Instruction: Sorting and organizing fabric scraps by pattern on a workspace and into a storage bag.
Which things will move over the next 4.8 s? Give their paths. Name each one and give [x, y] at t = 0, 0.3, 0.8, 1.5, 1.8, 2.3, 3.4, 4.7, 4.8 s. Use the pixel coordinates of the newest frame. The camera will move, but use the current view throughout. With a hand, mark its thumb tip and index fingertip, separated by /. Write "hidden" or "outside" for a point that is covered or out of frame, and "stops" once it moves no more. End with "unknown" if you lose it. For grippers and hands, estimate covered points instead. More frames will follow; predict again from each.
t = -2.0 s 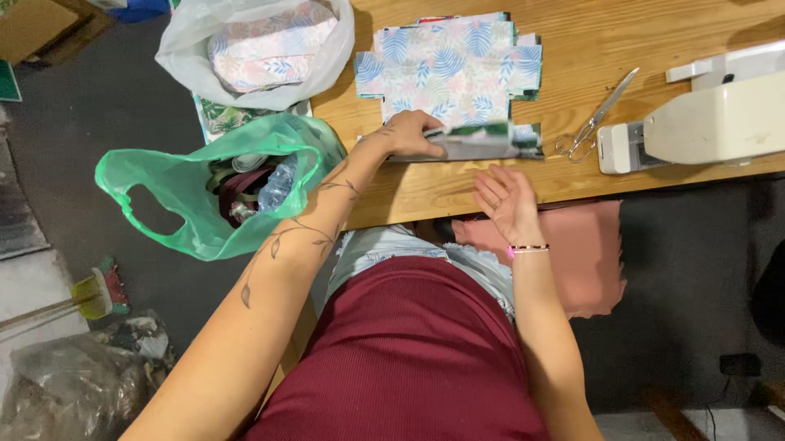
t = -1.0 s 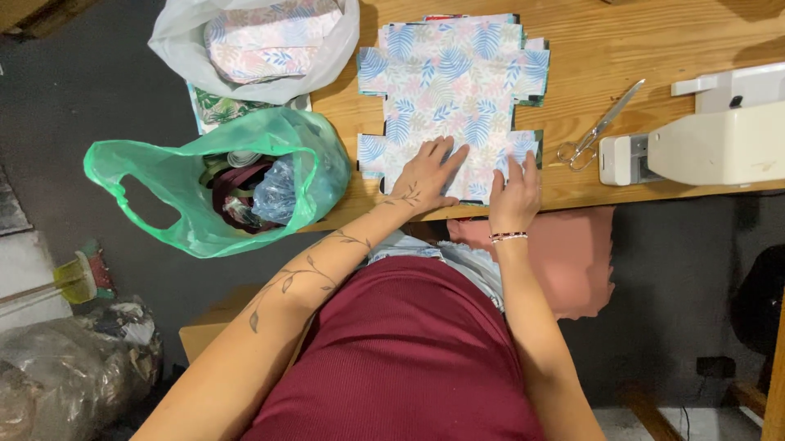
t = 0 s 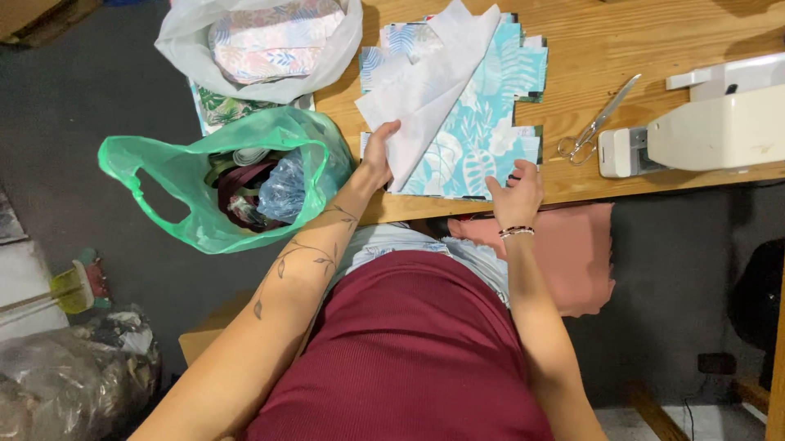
cow print fabric strip: hidden hidden hidden [478, 119] [477, 110] [584, 108] [527, 115] stops
left hand: [401, 123]/[406, 124] [419, 122]/[404, 121] [442, 157]/[440, 126] [400, 113]/[384, 120] [396, 123]/[379, 128] [407, 112]/[389, 115] [419, 133]/[423, 128] [392, 117]/[386, 120] [392, 117]/[385, 120]
right hand: [489, 180]/[518, 164] [486, 180]/[516, 170] [463, 127]/[482, 108] [466, 172]/[485, 154] [464, 130]/[481, 127] [564, 137]/[579, 139] [482, 191]/[497, 185] [469, 191]/[490, 185] [465, 184]/[482, 175]

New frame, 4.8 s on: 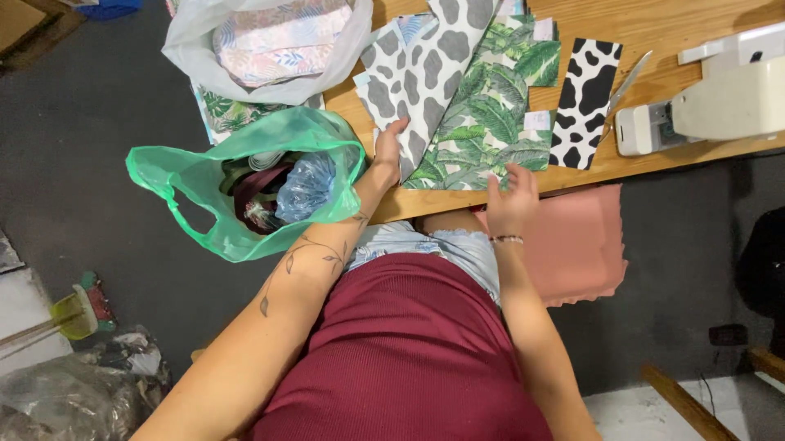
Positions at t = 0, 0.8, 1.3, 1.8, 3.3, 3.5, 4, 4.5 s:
green leaf fabric strip: [491, 120] [591, 122] [596, 155] stops
left hand: [411, 114]/[401, 118] [409, 118]/[395, 122] [421, 116]/[402, 117] [465, 198]/[457, 133] [473, 168]/[445, 128] [427, 116]/[413, 123] [424, 118]/[409, 122] [442, 126]/[422, 127]
right hand: [492, 177]/[509, 166] [592, 142]/[598, 145] [499, 180]/[522, 179] [484, 138]/[500, 128] [472, 139]/[466, 126] [457, 147]/[478, 130] [467, 179]/[512, 154] [502, 147]/[516, 144]

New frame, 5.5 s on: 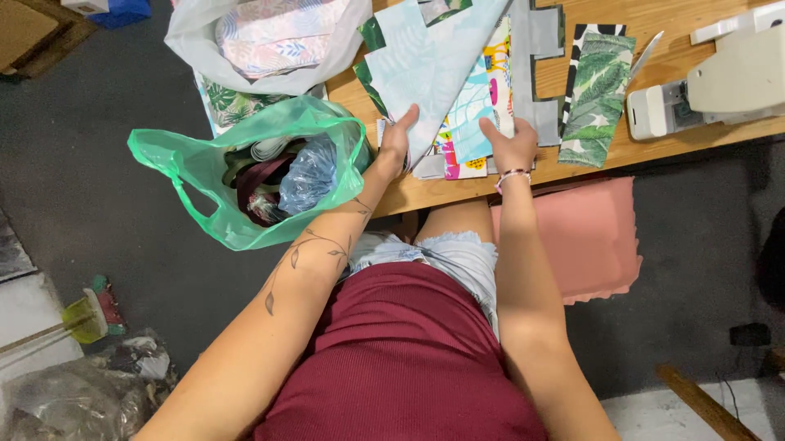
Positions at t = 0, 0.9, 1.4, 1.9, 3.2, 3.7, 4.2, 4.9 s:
stack of notched fabric panels with pastel leaf top: [448, 81] [440, 77] [441, 78] [440, 76] [437, 75] [439, 76] [439, 76] [463, 74]
turquoise leaf fabric strip: [472, 110] [533, 80] [599, 94] [597, 104] hidden hidden hidden hidden
colorful animal print fabric strip: [498, 80] [498, 80] [498, 80] [484, 74] [595, 104] stops
colorful animal print fabric panel: [464, 159] [464, 159] [464, 159] [464, 159] [471, 107] [474, 107] [475, 109] [469, 102]
left hand: [415, 107]/[400, 108] [413, 101]/[403, 102] [410, 102]/[399, 104] [405, 100]/[403, 102] [407, 99]/[402, 100] [405, 97]/[406, 99] [406, 99]/[409, 103] [431, 111]/[404, 118]
right hand: [477, 119]/[499, 120] [553, 97]/[570, 92] [560, 129]/[592, 114] [478, 94]/[492, 89] [489, 128]/[503, 116] [501, 122]/[506, 111] [502, 122]/[510, 116] [457, 148]/[456, 108]

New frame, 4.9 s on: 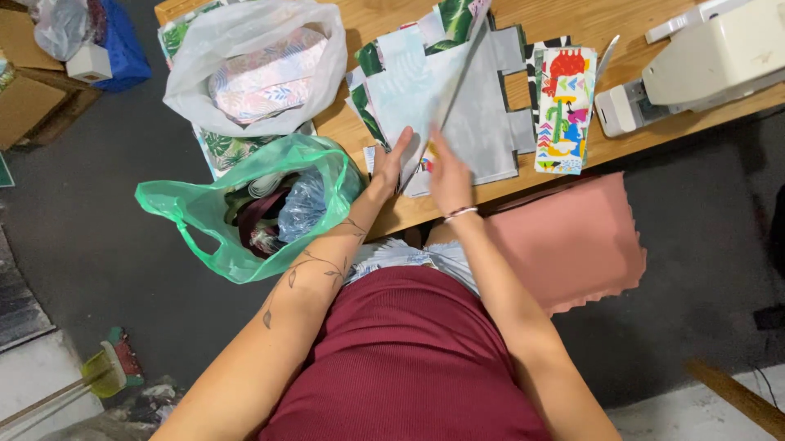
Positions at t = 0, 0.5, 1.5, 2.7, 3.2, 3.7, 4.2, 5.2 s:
stack of notched fabric panels with pastel leaf top: [435, 98] [432, 102] [427, 103] [420, 100] [425, 102] stops
colorful animal print fabric panel: [439, 123] [426, 105] [456, 129] stops
left hand: [410, 134]/[388, 143] [420, 129]/[403, 132] [401, 128]/[390, 131] [391, 123]/[399, 130] [393, 124]/[398, 129] [392, 126]/[396, 130] [393, 124]/[397, 128] [400, 122]/[391, 128]
right hand: [437, 165]/[432, 129] [412, 168]/[406, 148] [473, 147]/[473, 149] [464, 148]/[478, 141] [494, 145]/[517, 137] [558, 153]/[589, 146] [582, 155]/[584, 151] [528, 157]/[536, 153]

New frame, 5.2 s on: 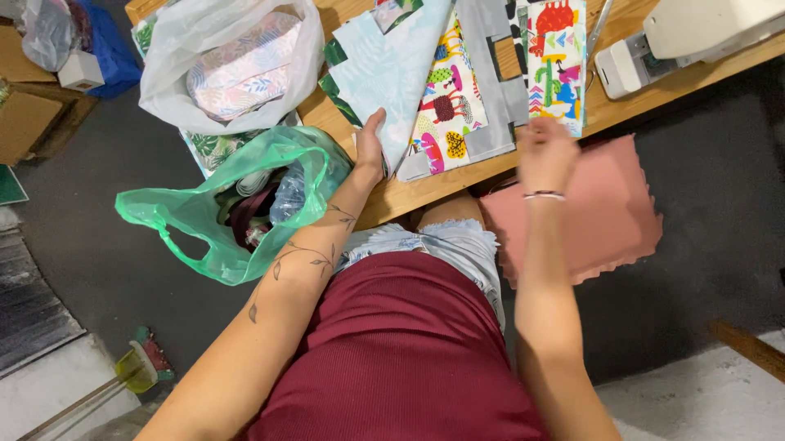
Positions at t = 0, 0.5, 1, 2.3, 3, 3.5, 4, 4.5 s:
stack of notched fabric panels with pastel leaf top: [415, 81] [420, 83] [416, 80] [419, 80] [420, 66] [423, 52] stops
cow print fabric strip: [516, 42] [516, 42] [516, 42] [516, 42] [516, 42] [522, 28] [480, 48] [414, 81]
colorful animal print fabric strip: [557, 66] [557, 66] [557, 66] [557, 66] [557, 66] [559, 60] [477, 107] [433, 119]
colorful animal print fabric panel: [446, 104] [445, 105] [413, 97] hidden hidden hidden hidden hidden
left hand: [385, 105]/[379, 111] [415, 114]/[400, 110] [394, 109]/[380, 116] [456, 170]/[445, 116] [448, 156]/[446, 114] [454, 183]/[455, 145] [450, 90]/[481, 90] [467, 129]/[459, 122]
right hand: [524, 130]/[533, 125] [442, 109]/[449, 122] [461, 138]/[472, 119] [540, 111]/[556, 101] [543, 106]/[588, 91] [542, 99]/[573, 99] [480, 147]/[494, 128] [441, 160]/[480, 124]

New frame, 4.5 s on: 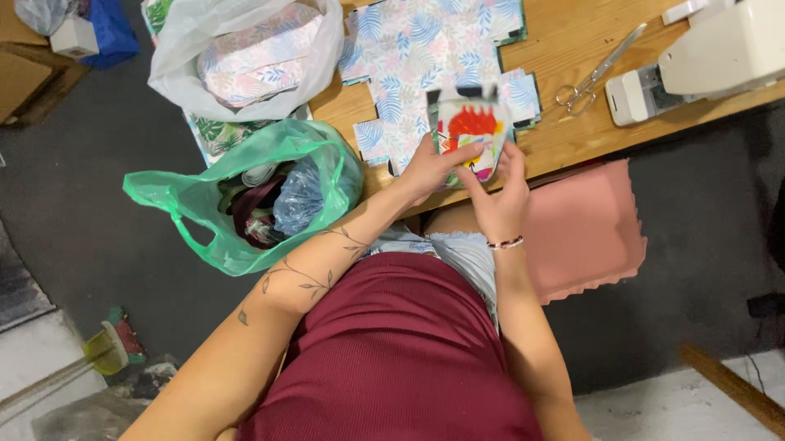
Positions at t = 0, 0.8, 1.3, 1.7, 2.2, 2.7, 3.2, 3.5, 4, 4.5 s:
cow print fabric strip: [448, 98] [522, 83] hidden hidden hidden hidden hidden hidden hidden hidden
colorful animal print fabric strip: [471, 141] [567, 176] outside outside outside hidden hidden hidden hidden hidden
white plastic bag: [248, 56] [248, 56] [248, 56] [248, 56] [248, 56] [248, 56] [243, 28] [231, 23] [239, 39] [228, 46]
bundle of pastel fabric pieces: [258, 59] [258, 59] [258, 59] [258, 59] [258, 59] [258, 59] [235, 53] [248, 59] [242, 71] [234, 77]
left hand: [487, 148]/[478, 139] [509, 143]/[511, 142] [693, 280]/[679, 269] [668, 296]/[663, 287] [605, 253]/[605, 242] [173, 136]/[178, 125] [177, 54]/[168, 26] [128, 41]/[123, 35] [176, 85]/[120, 29] [191, 88]/[124, 37]
right hand: [456, 174]/[498, 143] [490, 178]/[531, 138] outside outside [585, 241]/[578, 226] [292, 66]/[278, 63] [244, 59]/[222, 20] [251, 62]/[213, 28] [266, 49]/[258, 42] [256, 61]/[227, 41]

